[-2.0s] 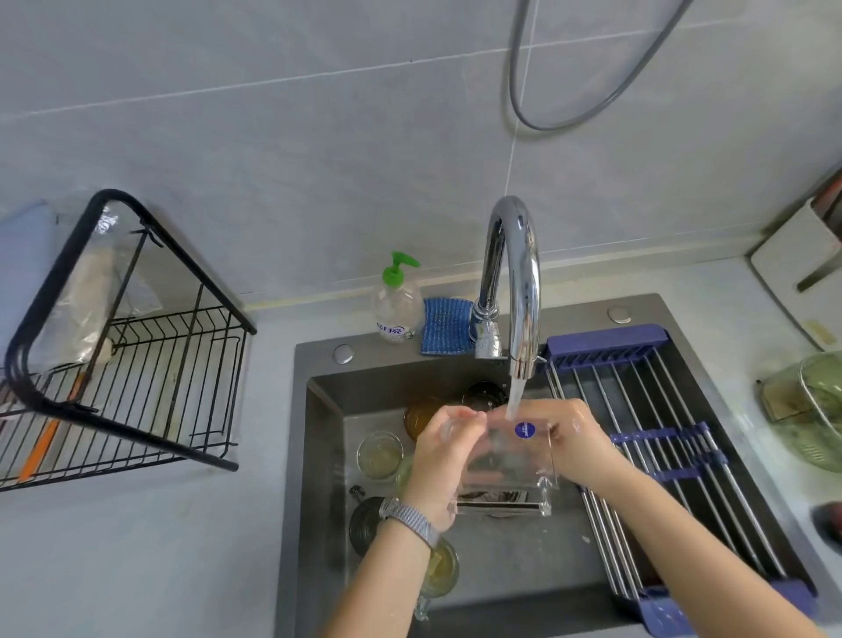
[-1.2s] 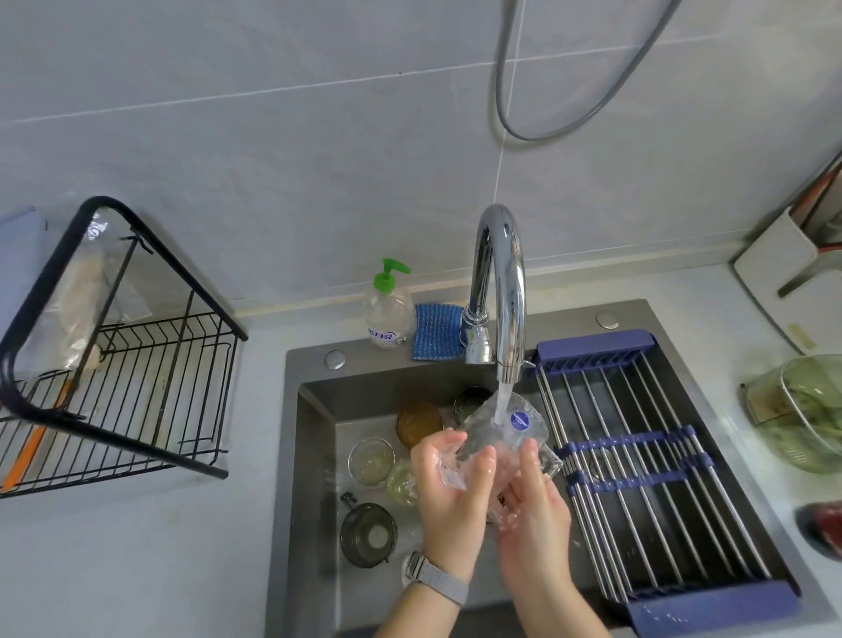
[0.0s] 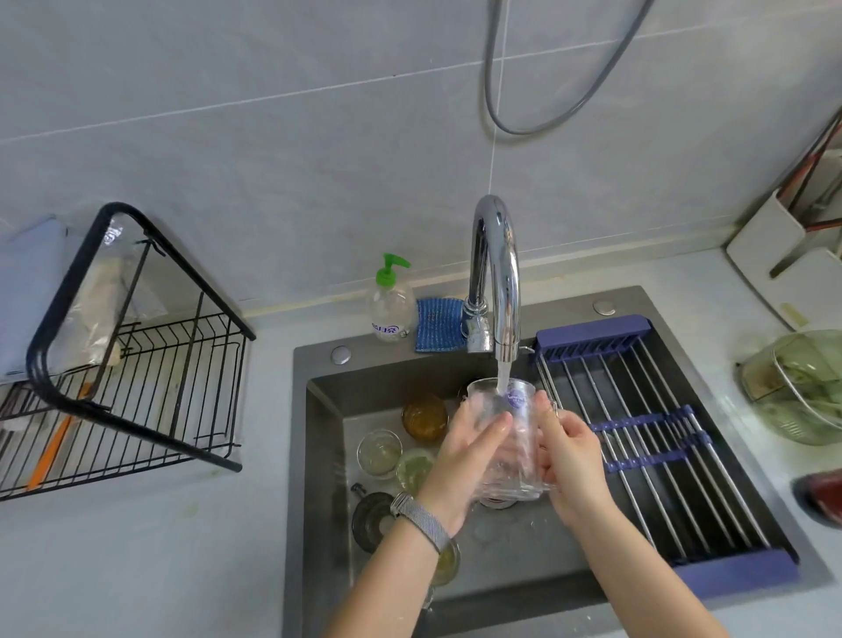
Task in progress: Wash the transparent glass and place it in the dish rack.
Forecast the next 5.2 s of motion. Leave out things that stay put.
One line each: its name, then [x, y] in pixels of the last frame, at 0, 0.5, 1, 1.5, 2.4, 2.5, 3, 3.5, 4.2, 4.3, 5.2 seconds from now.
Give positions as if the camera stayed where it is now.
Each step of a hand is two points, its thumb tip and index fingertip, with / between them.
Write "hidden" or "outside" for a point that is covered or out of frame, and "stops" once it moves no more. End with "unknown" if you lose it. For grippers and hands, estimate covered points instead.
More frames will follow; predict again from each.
clear glass mug with handle: [505, 438] [490, 415] [508, 430] [502, 454] [499, 433] [504, 433] [471, 407] [491, 433] [494, 452] [504, 434] [501, 446]
left hand: [515, 408]/[507, 402] [509, 408]/[459, 372] [509, 411]/[479, 369] [468, 393]/[479, 400] [512, 404]/[516, 405] [523, 405]/[510, 397] [477, 390]/[493, 397] [490, 400]/[494, 399] [470, 378]/[454, 361] [491, 398]/[461, 369] [482, 400]/[464, 440]
right hand: [536, 395]/[537, 426] [522, 394]/[478, 407] [532, 378]/[470, 404] [515, 394]/[483, 415] [523, 389]/[496, 440] [531, 365]/[490, 426] [477, 404]/[475, 388] [519, 379]/[478, 393] [492, 404]/[462, 410] [498, 394]/[463, 406] [529, 368]/[475, 406]

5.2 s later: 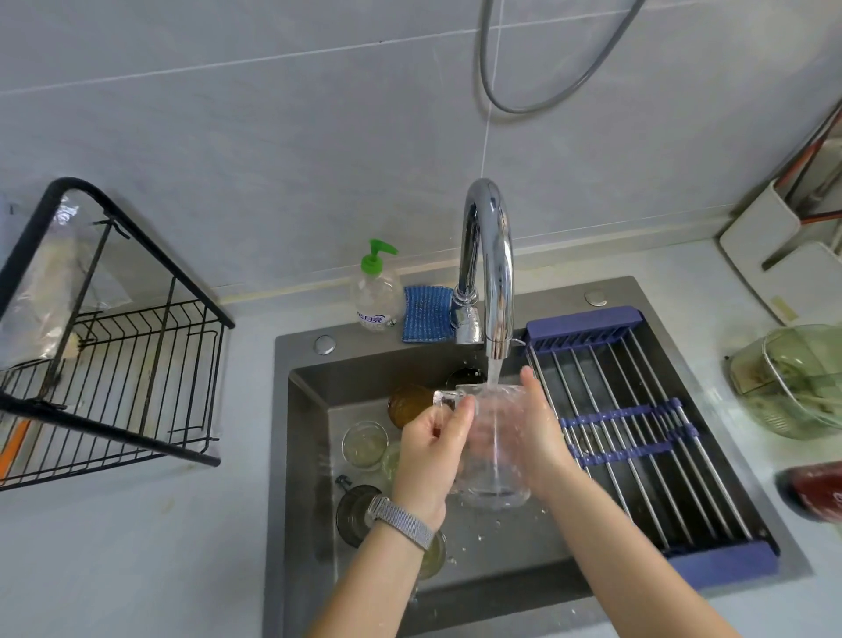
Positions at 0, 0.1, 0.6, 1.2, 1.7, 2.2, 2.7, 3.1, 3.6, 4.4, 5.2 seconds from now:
clear glass mug with handle: [489, 445] [488, 441] [480, 432] [472, 430] [504, 448] [503, 526] [513, 567] [449, 587] [483, 516] [372, 528] [0, 403]
chrome faucet lever: [518, 342] [518, 342] [518, 342] [520, 322] [505, 328] stops
left hand: [470, 397]/[451, 439] [463, 393]/[448, 437] [465, 440]/[430, 468] [458, 433]/[432, 480] [422, 438]/[432, 419] [351, 514]/[364, 505] [324, 573]/[342, 570] [421, 609]/[430, 618] [437, 569]/[458, 569] outside outside
right hand: [520, 363]/[463, 402] [503, 372]/[451, 406] [452, 471]/[466, 395] [556, 305]/[520, 325] [478, 474]/[494, 420] [476, 535]/[481, 503] [513, 544]/[471, 529] [412, 599]/[436, 559] [498, 586]/[490, 539] [321, 596]/[346, 513] outside

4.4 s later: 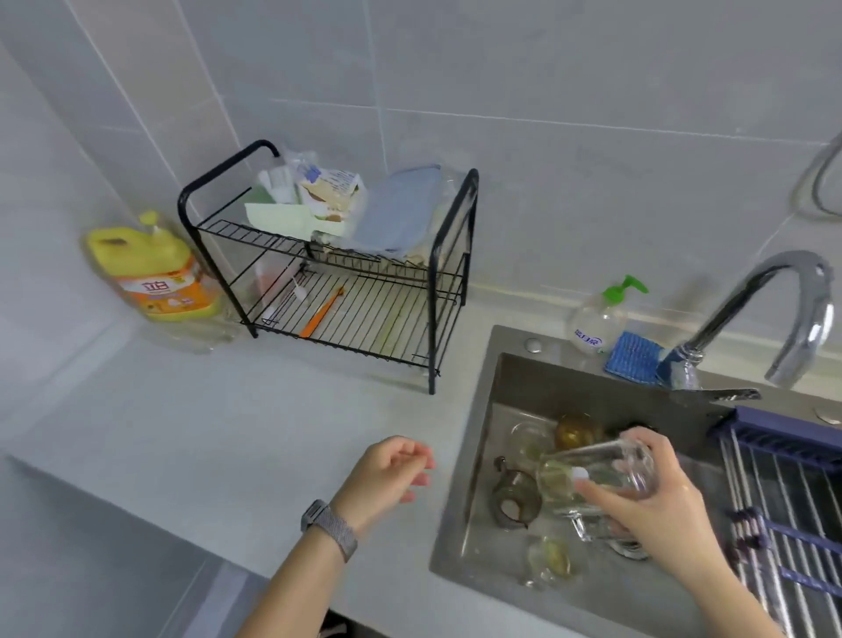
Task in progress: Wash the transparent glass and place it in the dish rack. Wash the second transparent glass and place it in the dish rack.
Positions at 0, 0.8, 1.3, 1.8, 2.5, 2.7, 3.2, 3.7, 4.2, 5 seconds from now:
clear glass mug with handle: [596, 479] [340, 289] [332, 282] [326, 276] [326, 276] [326, 276] [326, 276] [326, 276] hidden hidden
clear glass mug with handle: [551, 559] [551, 559] [551, 559] [551, 559] [551, 559] [551, 559] [551, 559] [553, 557] [662, 513] [696, 459]
chrome faucet lever: [725, 395] [725, 395] [725, 395] [725, 395] [725, 395] [725, 395] [725, 395] [725, 395] [725, 395] [758, 403]
left hand: [421, 458]/[430, 459] [248, 343]/[252, 343] [254, 334]/[256, 338] [257, 345]/[262, 345] [401, 428]/[410, 420] [484, 498]/[494, 488] [538, 526]/[544, 517] [526, 513]/[529, 504] [660, 549]/[636, 535] [703, 481]/[668, 480]
right hand: [573, 492]/[614, 442] [285, 274]/[320, 278] unknown

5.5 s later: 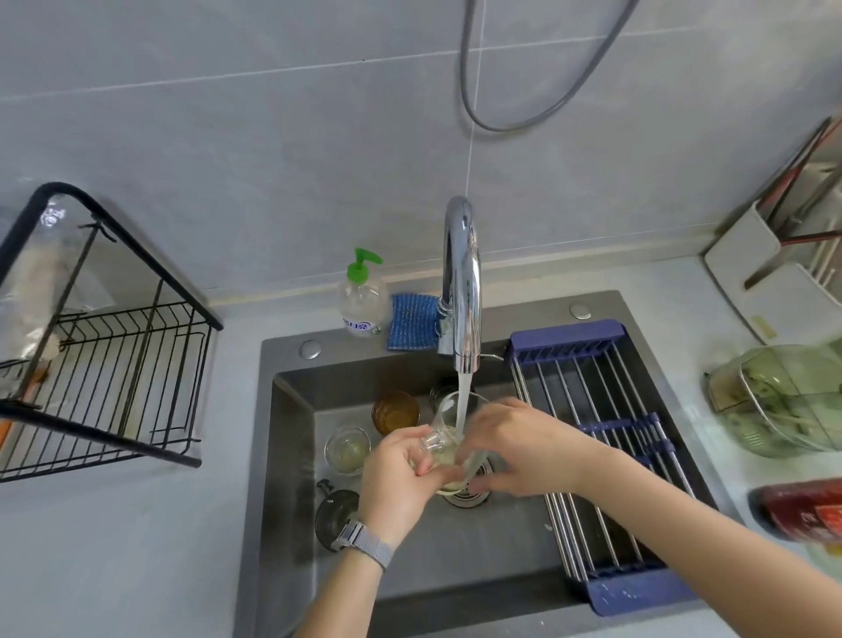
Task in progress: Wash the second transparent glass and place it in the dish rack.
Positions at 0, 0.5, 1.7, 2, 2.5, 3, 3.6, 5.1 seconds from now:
clear glass mug with handle: [457, 441] [470, 437] [432, 439] [452, 443] [442, 443] [439, 450] [449, 443] [447, 433]
left hand: [464, 468]/[423, 486] [458, 428]/[438, 459] [405, 411]/[454, 416] [431, 408]/[453, 422] [424, 407]/[442, 422] [414, 415]/[440, 429] [422, 404]/[442, 420] [432, 395]/[430, 400]
right hand: [471, 478]/[462, 463] [452, 450]/[458, 403] [433, 461]/[450, 436] [501, 477]/[444, 450] [480, 485]/[419, 463] [474, 507]/[419, 485] [450, 443]/[439, 425] [456, 462]/[438, 441]

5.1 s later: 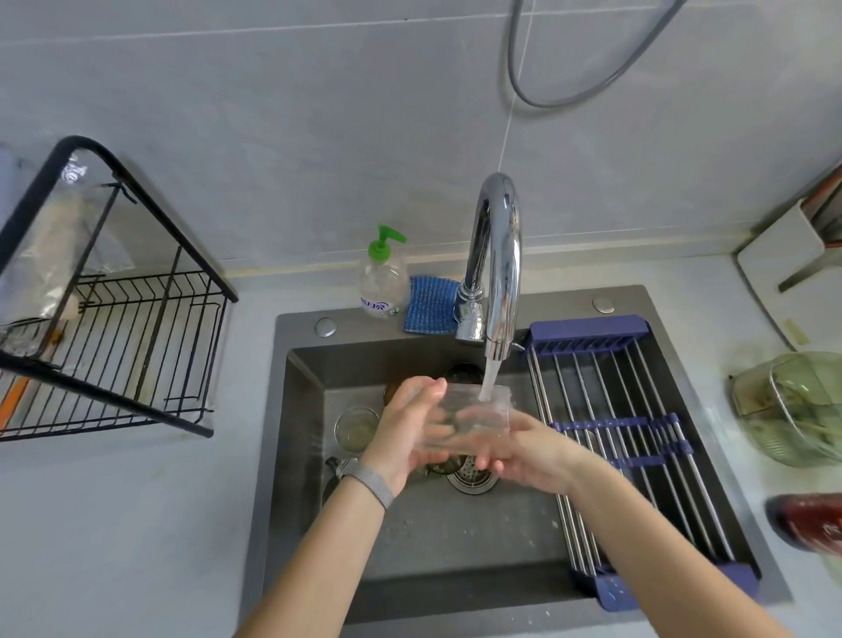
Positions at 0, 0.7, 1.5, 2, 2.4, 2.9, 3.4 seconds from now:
clear glass mug with handle: [463, 420] [472, 432] [465, 430] [471, 429] [486, 427] [485, 431] [461, 428]
left hand: [453, 380]/[449, 386] [457, 383]/[457, 389] [446, 390]/[451, 409] [439, 405]/[482, 418] [443, 394]/[475, 415] [457, 382]/[491, 394] [430, 378]/[452, 400]
right hand: [473, 450]/[455, 428] [487, 479]/[421, 432] [477, 457]/[429, 430] [432, 440]/[492, 382] [471, 377]/[478, 370] [476, 381]/[465, 388] [461, 370]/[452, 393]

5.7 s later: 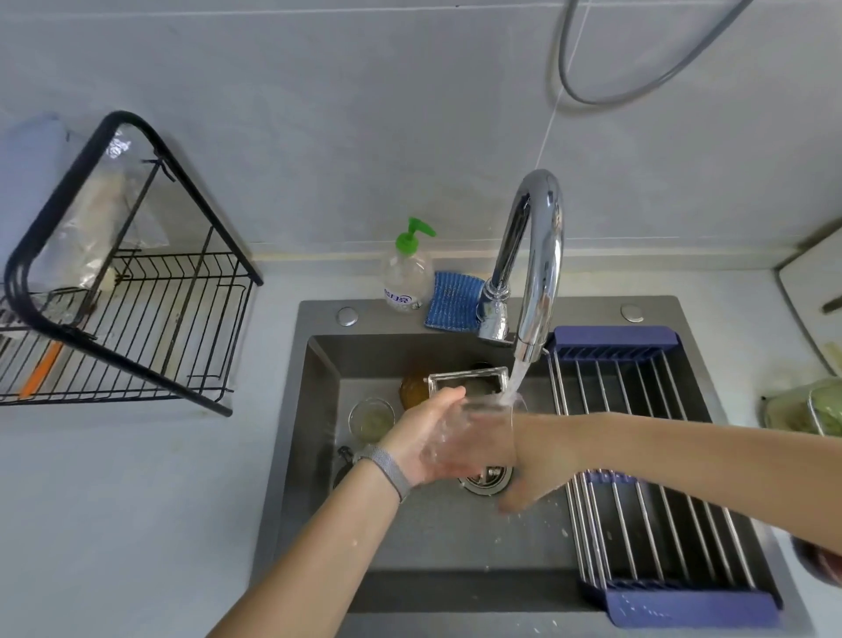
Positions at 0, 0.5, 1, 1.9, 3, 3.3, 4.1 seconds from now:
clear glass mug with handle: [474, 433] [466, 421] [474, 419] [482, 445] [477, 447] [486, 440] [474, 457]
left hand: [470, 391]/[479, 412] [454, 389]/[462, 402] [450, 380]/[468, 400] [464, 400]/[473, 410] [466, 410]/[487, 420] [467, 392]/[482, 405] [449, 418]/[487, 436]

